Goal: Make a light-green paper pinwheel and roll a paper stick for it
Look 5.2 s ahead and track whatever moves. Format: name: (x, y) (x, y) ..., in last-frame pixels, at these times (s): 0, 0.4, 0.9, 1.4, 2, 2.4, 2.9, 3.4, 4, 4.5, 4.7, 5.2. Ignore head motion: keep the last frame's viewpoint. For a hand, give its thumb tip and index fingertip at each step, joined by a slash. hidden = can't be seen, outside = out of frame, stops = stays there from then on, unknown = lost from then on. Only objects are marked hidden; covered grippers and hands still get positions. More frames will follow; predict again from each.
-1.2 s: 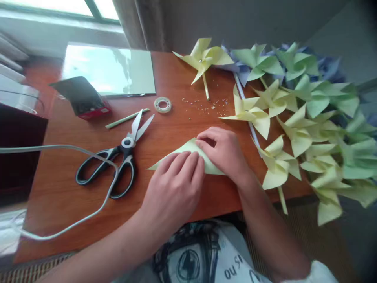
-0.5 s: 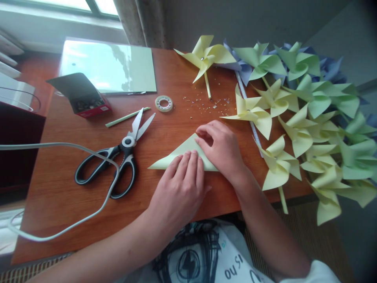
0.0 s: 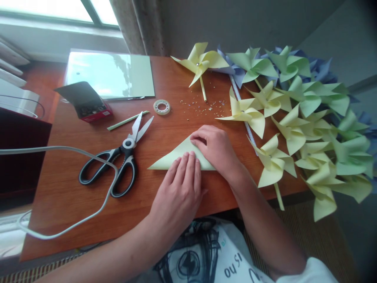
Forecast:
light-green paper square: (187, 153) (189, 154) (189, 154) (190, 154) (191, 155) (191, 158) (199, 153) (198, 158) (207, 164) (196, 173) (196, 173) (189, 172)
left hand: (202, 186)/(198, 161) (217, 215)/(199, 167) (214, 223)/(209, 170) (216, 220)/(202, 168) (216, 221)/(206, 169) (187, 219)/(171, 173) (171, 209)/(166, 176) (198, 213)/(190, 171) (178, 182)/(179, 158) (175, 195)/(193, 187) (173, 193)/(190, 190) (157, 187)/(170, 190)
right hand: (193, 139)/(190, 143) (192, 138)/(190, 142) (194, 141)/(190, 141) (218, 170)/(209, 152) (217, 191)/(205, 172) (211, 191)/(204, 172) (214, 186)/(214, 168) (213, 172)/(214, 154) (227, 179)/(223, 179) (209, 207)/(206, 193) (213, 199)/(202, 187) (223, 174)/(205, 172)

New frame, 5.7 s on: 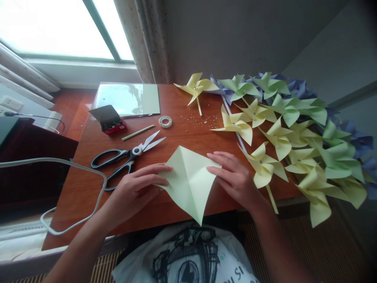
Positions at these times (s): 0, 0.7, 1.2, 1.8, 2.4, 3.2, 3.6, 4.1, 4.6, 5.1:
light-green paper square: (190, 181) (187, 161) (187, 158) (187, 173) (191, 169) (196, 184) (196, 185) (196, 184) (196, 182) (187, 168)
left hand: (158, 184)/(166, 190) (155, 175)/(157, 170) (157, 174)/(155, 170) (176, 194)/(170, 148) (181, 178)/(183, 165) (193, 174)/(189, 179) (193, 175)/(194, 178) (192, 174)/(193, 178) (193, 172)/(193, 176) (193, 187)/(197, 172)
right hand: (216, 173)/(205, 171) (218, 172)/(214, 168) (219, 167)/(219, 165) (223, 175)/(221, 175) (223, 171)/(221, 155) (197, 169)/(196, 169) (197, 170)/(195, 171) (197, 169)/(195, 171) (197, 166)/(195, 170) (190, 152)/(188, 154)

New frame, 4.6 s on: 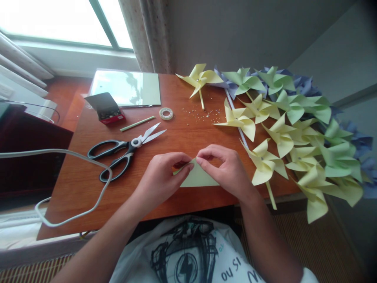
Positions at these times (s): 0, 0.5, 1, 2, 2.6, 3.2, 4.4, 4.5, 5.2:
light-green paper square: (197, 176) (188, 161) stops
left hand: (194, 166)/(193, 170) (194, 181)/(198, 165) (204, 197)/(197, 170) (207, 202)/(197, 170) (209, 226)/(208, 175) (206, 220)/(202, 173) (166, 214)/(152, 172) (168, 212)/(152, 171) (201, 218)/(194, 180)
right hand: (199, 160)/(197, 164) (191, 145)/(189, 147) (192, 143)/(189, 146) (191, 144)/(191, 145) (191, 143)/(189, 146) (213, 174)/(204, 160) (200, 191)/(197, 174) (201, 190)/(197, 174) (207, 179)/(200, 170)

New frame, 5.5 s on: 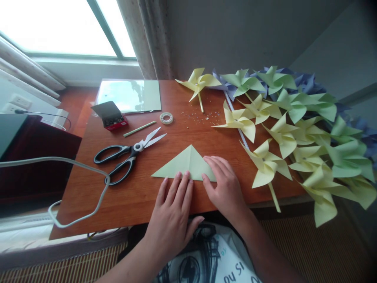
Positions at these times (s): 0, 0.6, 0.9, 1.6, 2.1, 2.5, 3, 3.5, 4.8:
light-green paper square: (188, 165) (195, 164) (195, 162) (201, 166) (201, 174) (201, 175) (201, 177) (200, 183) (201, 189)
left hand: (201, 215)/(194, 181) (184, 207)/(190, 185) (177, 184)/(178, 167) (193, 170)/(191, 171) (201, 178)/(198, 176) (198, 177)/(194, 176) (202, 183)/(196, 178) (198, 179)/(195, 176) (200, 182)/(194, 180)
right hand: (206, 174)/(203, 159) (210, 169)/(204, 168) (212, 181)/(203, 177) (227, 182)/(237, 168) (202, 181)/(199, 159) (202, 182)/(201, 162) (203, 182)/(196, 168) (203, 182)/(195, 170) (202, 183)/(196, 180)

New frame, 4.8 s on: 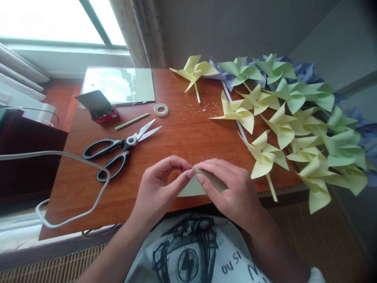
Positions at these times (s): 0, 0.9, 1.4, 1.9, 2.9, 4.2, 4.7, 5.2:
light-green paper square: (199, 182) (201, 174) (200, 174) (201, 176) (201, 179) (180, 166) (174, 160) (150, 151)
left hand: (198, 175)/(191, 173) (192, 174)/(190, 174) (191, 173)/(188, 174) (190, 174)/(188, 175) (195, 172)/(194, 179) (166, 160)/(164, 163) (165, 156)/(162, 158) (138, 149)/(138, 151)
right hand: (200, 175)/(193, 173) (205, 165)/(205, 168) (207, 164)/(206, 166) (208, 164)/(206, 166) (206, 164)/(204, 167) (195, 165)/(196, 170) (196, 166)/(198, 172) (202, 166)/(198, 169)

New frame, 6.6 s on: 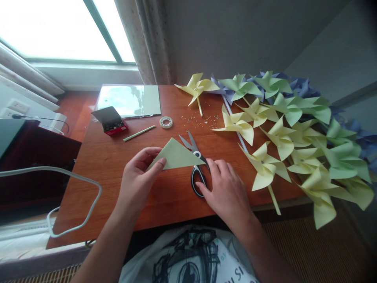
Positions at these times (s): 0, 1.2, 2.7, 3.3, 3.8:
light-green paper square: (175, 156) (184, 139) (178, 137) stops
black-and-white scissors: (197, 158) (214, 151) (202, 147) stops
left hand: (168, 159)/(164, 153) (183, 118)/(181, 120) (178, 122)/(172, 134) stops
right hand: (202, 181)/(207, 162) (223, 163)/(209, 165) (203, 165)/(199, 155) (201, 168)/(200, 154) (200, 169)/(200, 154)

